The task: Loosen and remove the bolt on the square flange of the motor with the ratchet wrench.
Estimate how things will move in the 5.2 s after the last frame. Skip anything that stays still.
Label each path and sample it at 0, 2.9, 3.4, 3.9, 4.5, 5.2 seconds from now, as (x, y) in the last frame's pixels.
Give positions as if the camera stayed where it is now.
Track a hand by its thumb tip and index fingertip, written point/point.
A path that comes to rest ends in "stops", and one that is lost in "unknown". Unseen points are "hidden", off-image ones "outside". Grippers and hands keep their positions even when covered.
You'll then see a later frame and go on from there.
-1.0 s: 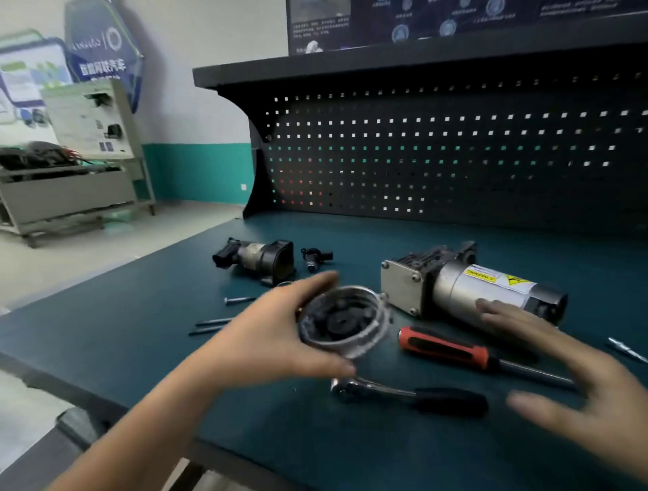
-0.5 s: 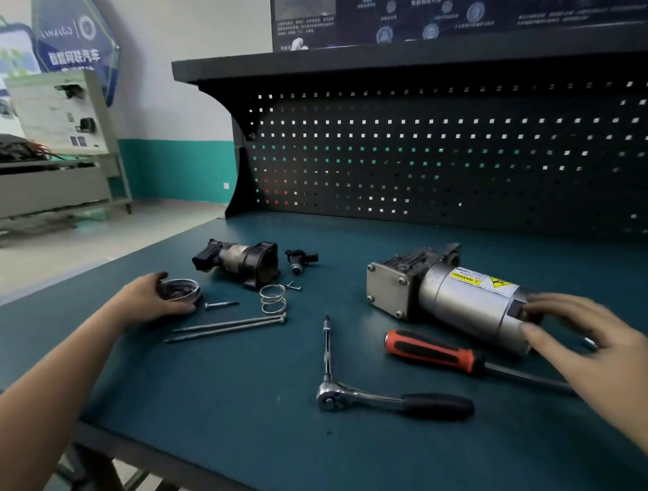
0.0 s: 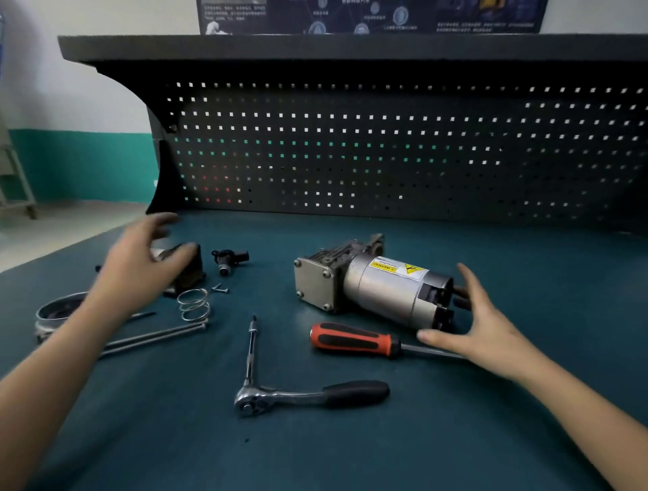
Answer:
ratchet wrench with extension bar: (309, 398) (323, 401) (300, 335) (276, 269) (263, 314) (264, 289)
red and black screwdriver: (387, 346) (573, 322) (592, 332) stops
silver motor with square flange: (373, 283) (378, 271) stops
black-tipped bit socket: (254, 324) (279, 325) hidden hidden (415, 297) (417, 290)
left hand: (192, 249)/(179, 222) (347, 426)/(362, 399) unknown
right hand: (413, 339)/(450, 259) (566, 318)/(587, 316) (399, 312)/(396, 321) (377, 303)/(376, 329) (381, 292)/(398, 315) (404, 257)/(413, 313)

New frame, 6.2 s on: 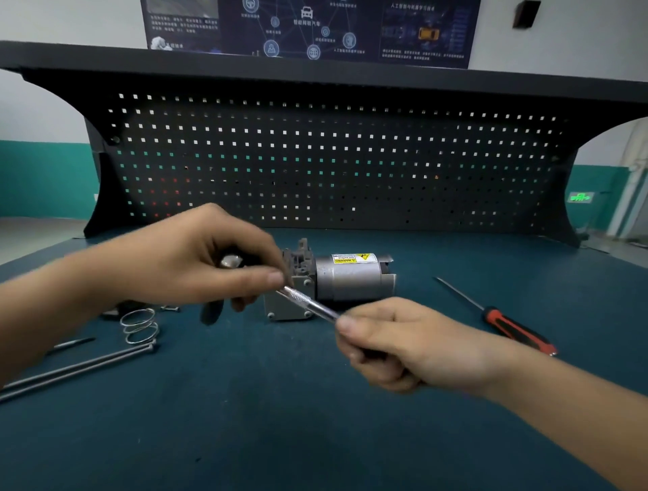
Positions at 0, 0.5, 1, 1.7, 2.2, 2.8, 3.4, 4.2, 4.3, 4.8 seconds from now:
ratchet wrench with extension bar: (223, 283) (184, 296) (158, 305) (245, 388) (238, 393) (225, 391) (215, 387) (218, 387) (221, 378) (210, 325)
silver bit socket: (438, 319) (438, 319) (438, 319) (438, 319) (379, 310) (349, 301) (347, 303) (340, 308) (339, 301) (287, 251)

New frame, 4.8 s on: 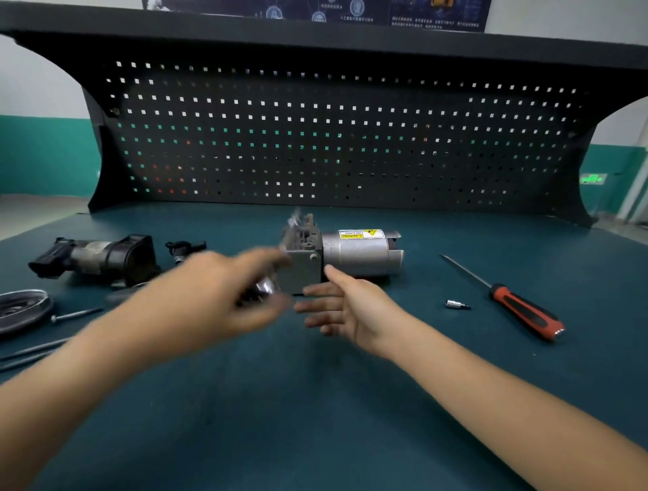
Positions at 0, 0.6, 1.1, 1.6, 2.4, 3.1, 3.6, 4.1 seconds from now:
ratchet wrench with extension bar: (218, 294) (233, 358) (232, 357) (269, 353) (269, 347) (245, 325) (269, 304) (339, 290)
silver bit socket: (296, 219) (314, 265) (312, 262) (311, 262) (309, 261) (306, 258) (306, 251) (305, 248)
left hand: (288, 298)/(301, 264) (312, 359)/(314, 326) (310, 352)/(318, 315) (321, 354)/(332, 305) (307, 352)/(299, 324) (177, 265)/(194, 289) (258, 216)/(256, 252) (397, 274)/(368, 289)
right hand: (323, 265)/(305, 289) (309, 273)/(299, 285) (307, 269)/(297, 281) (306, 271)/(298, 284) (307, 268)/(297, 281) (304, 263)/(295, 271) (335, 280)/(344, 207) (339, 270)/(350, 231)

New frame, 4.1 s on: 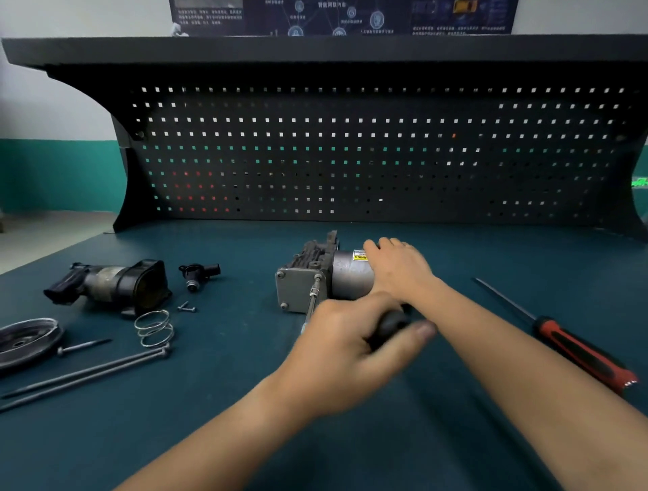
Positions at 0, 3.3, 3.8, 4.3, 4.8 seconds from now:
ratchet wrench with extension bar: (354, 339) (238, 301) (340, 333) (244, 297) (287, 298)
left hand: (424, 323)/(389, 337) (197, 216)/(214, 235) (383, 336)/(404, 331) (175, 222)/(220, 244) (278, 238)/(298, 259)
right hand: (358, 297)/(370, 253) (309, 290)/(297, 293) (305, 289)/(292, 298) (309, 287)/(300, 292) (302, 284)/(300, 294)

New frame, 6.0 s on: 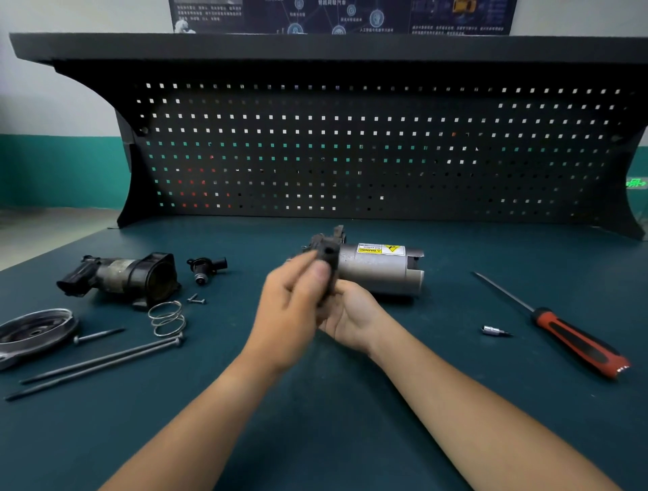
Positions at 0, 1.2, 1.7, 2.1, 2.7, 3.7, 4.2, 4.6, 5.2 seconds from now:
ratchet wrench with extension bar: (319, 289) (333, 341) (251, 309) (264, 300) (256, 292) (339, 333) (343, 349) (243, 295) (272, 300)
left hand: (323, 266)/(333, 294) (382, 333)/(374, 336) (268, 246)/(261, 277) (263, 225)/(255, 264) (242, 216)/(239, 252) (388, 327)/(361, 332) (382, 346)/(369, 340) (237, 218)/(229, 256) (294, 232)/(275, 261)
right hand: (315, 282)/(300, 281) (307, 273)/(299, 288) (305, 279)/(300, 286) (315, 274)/(302, 280) (317, 277)/(301, 280) (329, 284)/(319, 281) (315, 286)/(310, 288) (314, 285)/(301, 284) (310, 278)/(305, 281)

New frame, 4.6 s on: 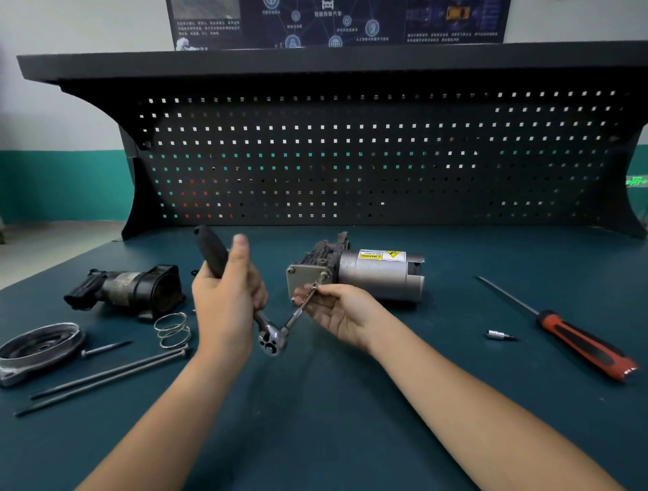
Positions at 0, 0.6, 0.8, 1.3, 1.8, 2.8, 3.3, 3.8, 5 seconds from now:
ratchet wrench with extension bar: (248, 306) (277, 310) (347, 346) (241, 310) (277, 314) (248, 311) (274, 313) (233, 317) (223, 315)
left hand: (240, 230)/(233, 268) (297, 243)/(279, 271) (397, 358)/(378, 349) (205, 239)/(216, 275) (308, 266)/(286, 289) (238, 241)/(232, 277) (306, 261)/(286, 284) (195, 259)/(209, 286) (192, 260)/(204, 287)

